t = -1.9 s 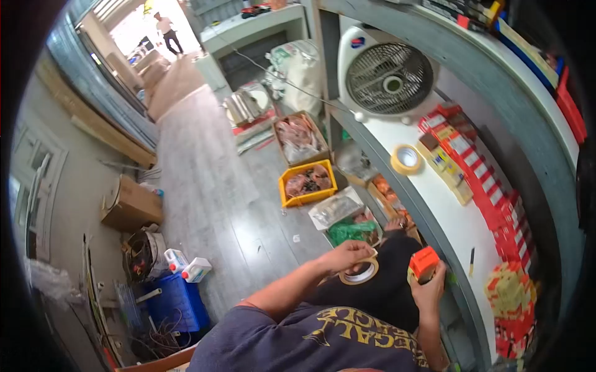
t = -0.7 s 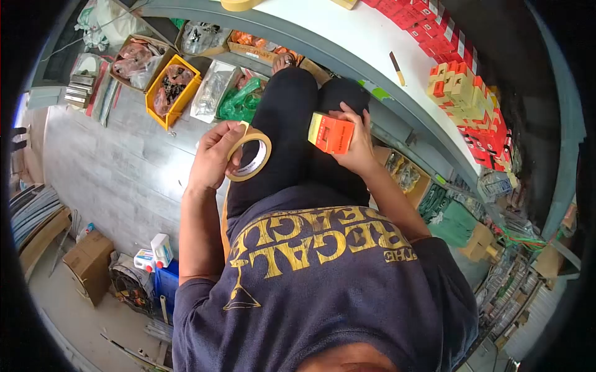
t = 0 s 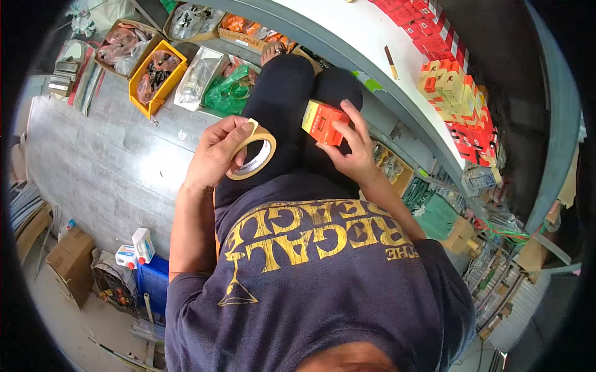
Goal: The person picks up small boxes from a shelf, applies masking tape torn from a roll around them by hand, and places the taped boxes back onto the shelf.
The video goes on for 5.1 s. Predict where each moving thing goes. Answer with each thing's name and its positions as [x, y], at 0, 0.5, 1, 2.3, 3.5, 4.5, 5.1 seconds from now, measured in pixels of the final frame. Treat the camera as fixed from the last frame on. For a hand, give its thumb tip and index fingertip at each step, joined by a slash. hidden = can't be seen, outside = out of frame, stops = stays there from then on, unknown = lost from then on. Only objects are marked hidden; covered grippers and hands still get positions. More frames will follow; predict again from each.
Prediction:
masking tape roll: [251, 153] [241, 162] hidden [257, 155] [333, 152] [358, 105] [337, 98]
bundle of small orange and yellow boxes: [325, 123] [323, 120] [323, 121] [325, 108] [348, 111] [327, 112] [336, 110]
left hand: [247, 123]/[254, 130] [235, 134]/[244, 139] unknown
right hand: [323, 142]/[339, 117] [323, 135]/[326, 126] [328, 131]/[335, 101] [324, 122]/[329, 104] [361, 133]/[361, 135] [338, 118]/[337, 124] [336, 120]/[348, 91]

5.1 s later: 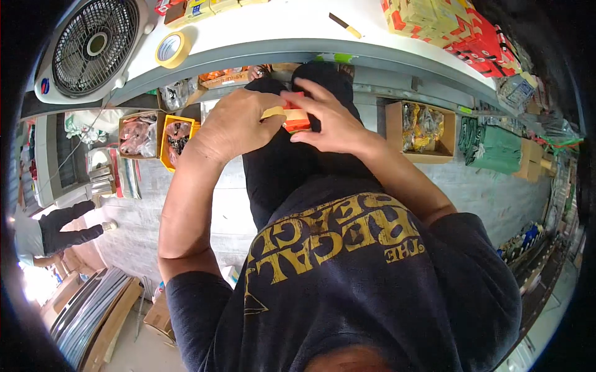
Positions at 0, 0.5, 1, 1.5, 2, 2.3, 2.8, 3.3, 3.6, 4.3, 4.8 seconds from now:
masking tape roll: [270, 113] [280, 118] [288, 122] [296, 125] hidden hidden hidden [313, 130] [306, 137] hidden hidden
bundle of small orange and yellow boxes: [295, 114] [304, 113] [303, 113] [312, 113] [343, 107] [342, 107] [334, 113] [331, 113] [331, 111] [338, 110] [337, 107]
left hand: [279, 116]/[283, 109] [283, 124]/[288, 120] [284, 124]/[286, 126] [298, 127]/[298, 121] [340, 121]/[340, 116] [347, 125]/[345, 122] [333, 130]/[327, 123] [323, 128]/[315, 120] [319, 123]/[314, 128] [312, 128]/[306, 140] [327, 122]/[321, 135]
right hand: [300, 123]/[292, 92] [307, 128]/[293, 102] [294, 128]/[293, 97] [311, 121]/[306, 94] [355, 114]/[348, 89] [355, 115]/[347, 95] [343, 114]/[340, 97] [344, 108]/[340, 94] [354, 102]/[349, 90] [364, 101]/[358, 88] [345, 116]/[339, 87]

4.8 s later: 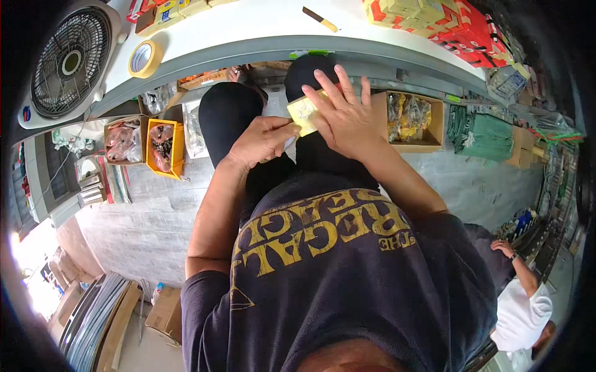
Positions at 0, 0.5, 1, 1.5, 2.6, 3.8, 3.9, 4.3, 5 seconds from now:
masking tape roll: hidden [294, 141] [295, 136] [297, 132] [305, 121] hidden hidden [284, 145] [285, 141]
bundle of small orange and yellow boxes: [307, 112] [321, 117] [316, 106] [317, 101] [333, 100] [342, 96] [340, 98] [331, 104] [313, 113]
left hand: [299, 127]/[294, 141] [303, 134]/[305, 137] [298, 125]/[303, 124] [300, 114]/[304, 116] [323, 119]/[315, 115] [313, 112]/[304, 108] [313, 111]/[304, 108] [311, 119]/[310, 126] [289, 123]/[290, 119]
right hand: [317, 120]/[308, 91] [327, 128]/[314, 97] [318, 131]/[310, 84] [315, 118]/[316, 75] [358, 93]/[358, 78] [363, 79]/[362, 74] [364, 80]/[359, 77] [355, 80]/[341, 81] [313, 142]/[293, 100]

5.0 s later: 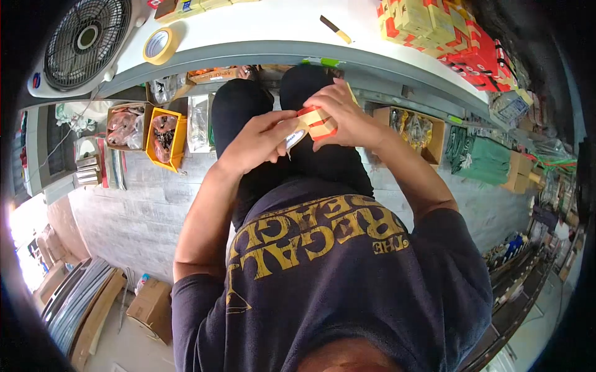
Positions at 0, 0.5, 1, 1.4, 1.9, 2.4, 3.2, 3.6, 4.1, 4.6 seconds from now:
masking tape roll: [291, 142] hidden hidden hidden hidden [292, 144] [295, 136] [292, 136] [300, 125] hidden
bundle of small orange and yellow boxes: [320, 119] [305, 132] [331, 115] [345, 118] [340, 114] [340, 113] [326, 120] [325, 120] [324, 113] [331, 117]
left hand: [297, 126]/[298, 122] [278, 136]/[276, 140] [312, 115]/[308, 117] [325, 117]/[324, 115] [310, 126]/[301, 123] [312, 119]/[306, 116] [303, 117]/[301, 120] [298, 121]/[297, 124] [305, 104]/[300, 109] [312, 111]/[305, 114]
right hand: [317, 147]/[303, 104] [300, 163]/[295, 111] [321, 136]/[334, 86] [344, 127]/[350, 88] [354, 111]/[360, 86] [367, 104]/[360, 87] [321, 142]/[322, 100] [314, 155]/[320, 98] [320, 125]/[328, 79] [334, 123]/[334, 87]

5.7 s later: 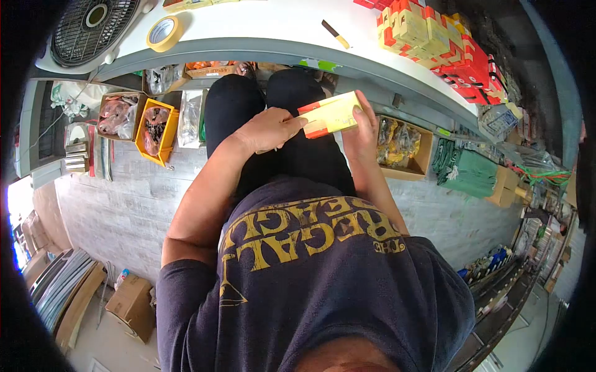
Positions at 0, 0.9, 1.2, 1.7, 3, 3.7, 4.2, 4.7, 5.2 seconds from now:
masking tape roll: hidden [272, 142] [270, 142] [268, 146] [237, 143] hidden hidden hidden [212, 163]
bundle of small orange and yellow boxes: [330, 114] [315, 115] [313, 114] [309, 122] [268, 125] stops
small knife with yellow handle: [335, 33] [335, 33] [335, 33] [335, 33] [335, 33] [316, 54] [269, 133] [264, 140] [322, 29]
left hand: [304, 123]/[292, 133] [294, 123]/[287, 123] [291, 124]/[286, 124] [288, 127]/[287, 126] [260, 123]/[248, 124] [247, 139]/[241, 139] [247, 139]/[243, 139] [226, 139]/[226, 138] [215, 143]/[219, 144]
right hand: [357, 109]/[354, 92] [341, 96]/[332, 91] [331, 91]/[326, 90] [313, 134]/[307, 99] [313, 66]/[313, 51] [327, 62]/[325, 65] [279, 145]/[282, 142] [281, 148]/[280, 141] [328, 36]/[329, 33]

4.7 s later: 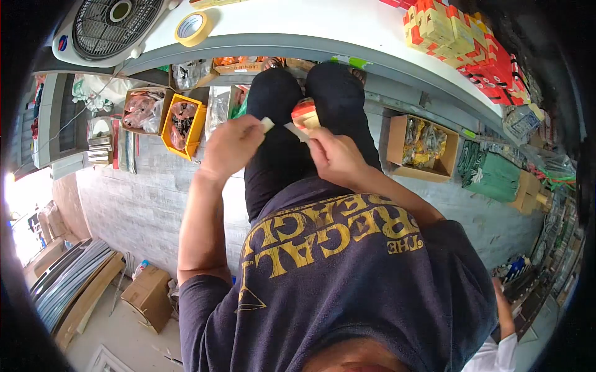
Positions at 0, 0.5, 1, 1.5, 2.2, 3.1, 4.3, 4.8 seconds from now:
masking tape roll: hidden [247, 153] [239, 160] [241, 161] [238, 159] [270, 132] [269, 134] [275, 117]
bundle of small orange and yellow boxes: [305, 116] [305, 116] [305, 116] [295, 125] [327, 97] [396, 28] [398, 12] hidden
small knife with yellow handle: [299, 133] [352, 26] [335, 34] stops
left hand: [262, 130]/[261, 129] [250, 134]/[253, 134] [240, 141]/[243, 142] [243, 142]/[247, 143] [215, 133]/[224, 133] [255, 104]/[264, 107] [255, 107]/[263, 111] [266, 103]/[274, 105]
right hand: [316, 141]/[315, 134] [359, 33]/[359, 30] [324, 113]/[319, 100] [306, 141]/[291, 128] [339, 96]/[342, 70] [407, 37]/[393, 33] [384, 29]/[385, 17] unknown

